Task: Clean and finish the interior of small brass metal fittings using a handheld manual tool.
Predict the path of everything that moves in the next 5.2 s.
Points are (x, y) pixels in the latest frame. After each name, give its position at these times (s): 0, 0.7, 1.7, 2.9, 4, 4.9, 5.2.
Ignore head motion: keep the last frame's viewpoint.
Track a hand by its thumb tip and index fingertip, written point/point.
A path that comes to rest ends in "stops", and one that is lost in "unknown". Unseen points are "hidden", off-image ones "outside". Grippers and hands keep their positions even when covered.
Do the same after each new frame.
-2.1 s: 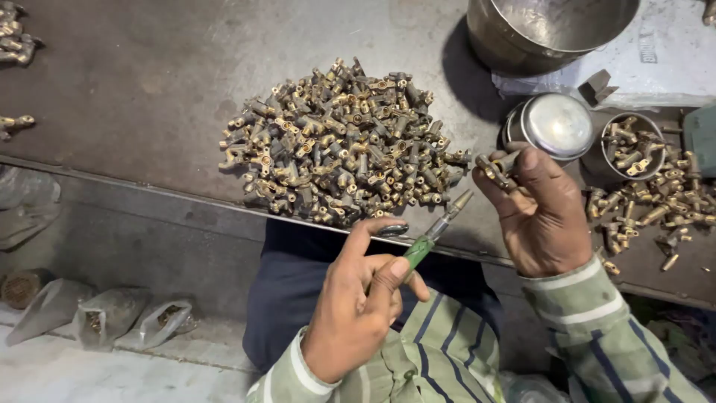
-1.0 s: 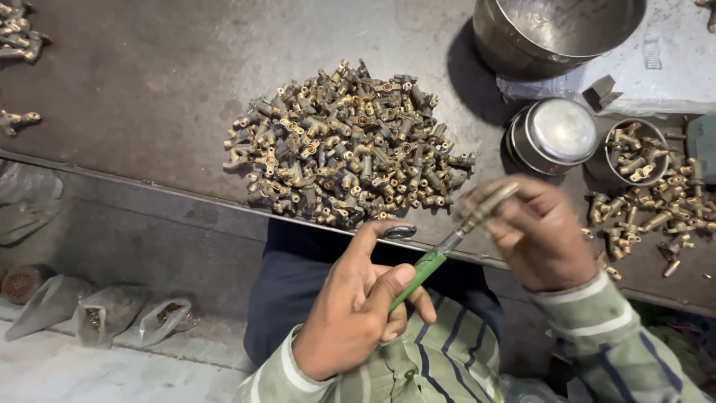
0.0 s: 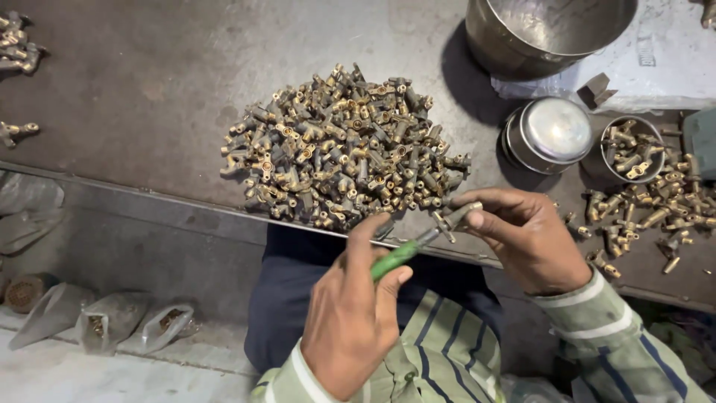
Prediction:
green-handled hand tool: (398, 256) (414, 266) (406, 248) (430, 228) (364, 248) (390, 260) (415, 261)
small brass fitting: (456, 217) (472, 230) (592, 20) hidden hidden hidden hidden
small brass fitting: hidden hidden hidden hidden (448, 198) (462, 225) (460, 231)
left hand: (399, 268)/(383, 215) (405, 271)/(390, 221) (406, 259)/(379, 199) (418, 238)/(405, 181) (363, 263)/(336, 217) (381, 273)/(364, 231) (403, 281)/(399, 241)
right hand: (474, 220)/(459, 201) (498, 240)/(486, 239) (621, 19)/(613, 4) (506, 168)/(494, 147) (449, 206)/(448, 187) (476, 235)/(475, 219) (471, 239)/(467, 219)

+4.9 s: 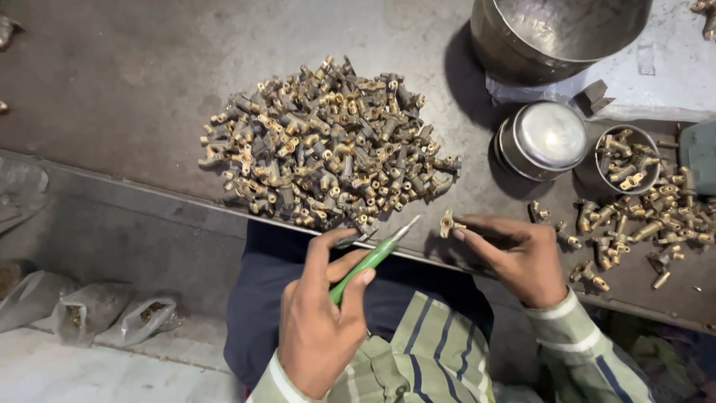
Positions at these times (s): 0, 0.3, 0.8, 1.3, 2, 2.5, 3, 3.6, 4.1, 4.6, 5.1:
green-handled hand tool: (373, 259) (397, 261) (377, 266) (377, 278) (387, 275) (466, 292) (512, 327) (505, 323) (380, 256) (400, 268) (395, 271)
small brass fitting: (450, 224) (448, 229) (437, 220) (414, 240) (455, 209) hidden hidden hidden (482, 218) (472, 228) (465, 231)
left hand: (363, 272)/(347, 227) (384, 281)/(381, 240) (362, 284)/(357, 245) (358, 292)/(352, 261) (373, 278)/(358, 240) (399, 295)/(374, 230) (410, 289)/(422, 233) (415, 292)/(426, 243) (359, 269)/(343, 237) (366, 275)/(365, 236) (381, 288)/(368, 242)
right hand: (463, 235)/(463, 219) (458, 239)/(454, 218) (440, 240)/(437, 220) (424, 251)/(417, 231) (455, 207)/(442, 190) (472, 260)/(465, 282) (486, 278)/(454, 254) (485, 268)/(443, 253) (498, 207)/(472, 198) (490, 235)/(473, 203) (487, 216)/(468, 183)

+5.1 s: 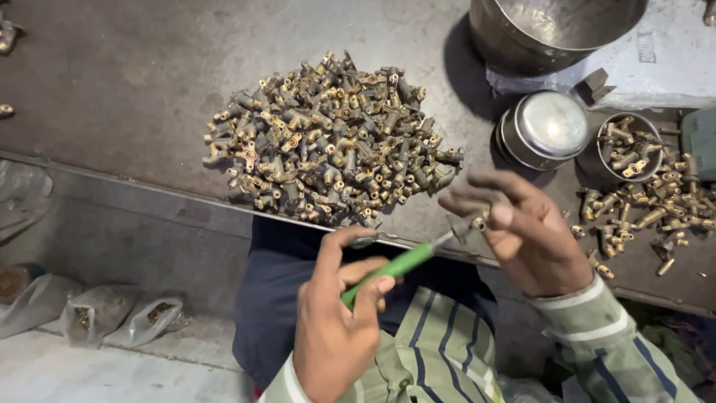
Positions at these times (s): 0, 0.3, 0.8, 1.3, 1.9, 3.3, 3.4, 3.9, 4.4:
green-handled hand tool: (401, 265) (411, 265) (415, 256) (407, 256) (414, 270) (419, 186) (452, 146) (378, 230) (411, 243)
small brass fitting: (470, 226) (464, 217) (472, 208) (471, 209) (497, 201) (459, 163) (534, 62) (529, 15) (529, 15)
small brass fitting: hidden (455, 157) (455, 157) (455, 157) (455, 157) (455, 157) (455, 157) (453, 161) (461, 210)
left hand: (387, 282)/(373, 237) (384, 275)/(372, 234) (399, 269)/(395, 239) (400, 267)/(392, 233) (394, 286)/(386, 251) (393, 214)/(391, 156) (430, 177)/(428, 101) (361, 242)/(346, 200) (395, 266)/(388, 226)
right hand: (493, 208)/(472, 176) (484, 213)/(467, 201) (491, 201)/(480, 191) (487, 204)/(469, 186) (530, 197)/(507, 187) (488, 186)/(490, 168) (479, 175)/(485, 151) (458, 169)/(459, 150) (477, 202)/(471, 201)

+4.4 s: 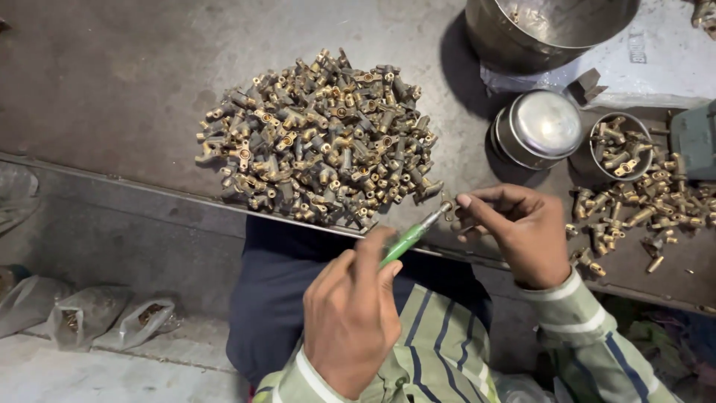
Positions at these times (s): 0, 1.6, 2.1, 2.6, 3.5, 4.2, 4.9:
green-handled hand tool: (404, 243) (364, 265) (356, 271) (341, 276) (363, 242) (428, 239) (501, 290)
small brass fitting: (453, 209) (420, 215) (407, 220) (396, 230) (411, 202) (452, 220) (504, 243)
left hand: (388, 266)/(381, 226) (360, 275)/(337, 237) (354, 276)/(329, 236) (340, 281)/(313, 247) (352, 251)/(340, 223) (403, 231)/(382, 184) (406, 242)/(416, 181)

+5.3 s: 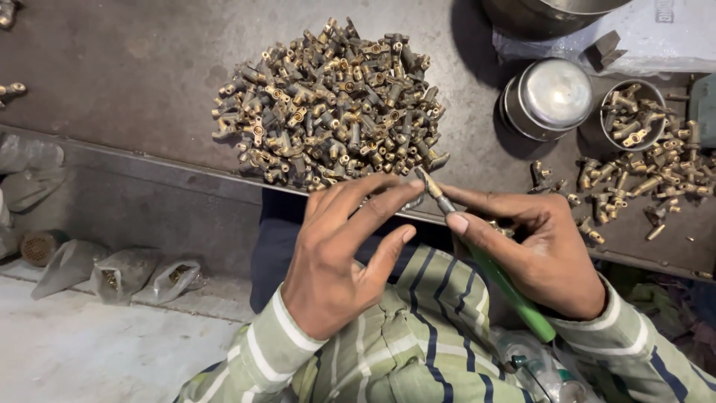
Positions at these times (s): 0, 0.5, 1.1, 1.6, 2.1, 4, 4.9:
green-handled hand tool: (493, 272) (492, 270) (413, 197) (396, 202) (401, 212) (391, 208) (385, 213)
small brass fitting: (503, 229) (486, 209) (464, 184) (497, 141) (484, 171) (479, 152) (451, 164)
left hand: (407, 232)/(415, 180) (386, 218)/(398, 171) (414, 244)/(379, 175) (373, 218)/(358, 191) (372, 215)/(366, 179) (369, 220)/(352, 175) (355, 228)/(345, 181)
right hand: (457, 225)/(444, 193) (456, 218)/(435, 190) (418, 171)/(419, 164) (532, 121)/(501, 114) (501, 178)/(486, 142) (677, 78)/outside (458, 171)/(444, 154)

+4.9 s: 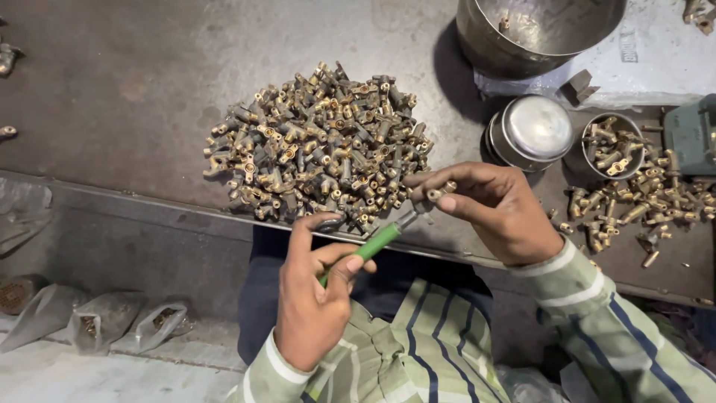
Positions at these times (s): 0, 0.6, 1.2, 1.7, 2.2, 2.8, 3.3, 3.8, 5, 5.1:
green-handled hand tool: (374, 243) (372, 242) (394, 252) (393, 252) (389, 256) (396, 263) (398, 264) (398, 263) (393, 250) (394, 244)
small brass fitting: (434, 195) (431, 195) (443, 198) (442, 202) (459, 210) (506, 166) (450, 211) (450, 214) (451, 217) (439, 219)
left hand: (344, 259)/(334, 214) (349, 254)/(338, 215) (377, 271)/(374, 246) (382, 260)/(375, 225) (379, 268)/(364, 229) (373, 275)/(369, 236) (380, 273)/(376, 239) (379, 274)/(374, 241) (393, 264)/(372, 219) (375, 257)/(378, 224)
right hand: (441, 201)/(426, 185) (438, 188)/(418, 189) (460, 195)/(444, 181) (466, 193)/(454, 184) (482, 190)/(456, 181) (535, 164)/(509, 161) (474, 206)/(450, 192) (464, 213)/(447, 196) (501, 191)/(449, 186) (469, 203)/(442, 201)

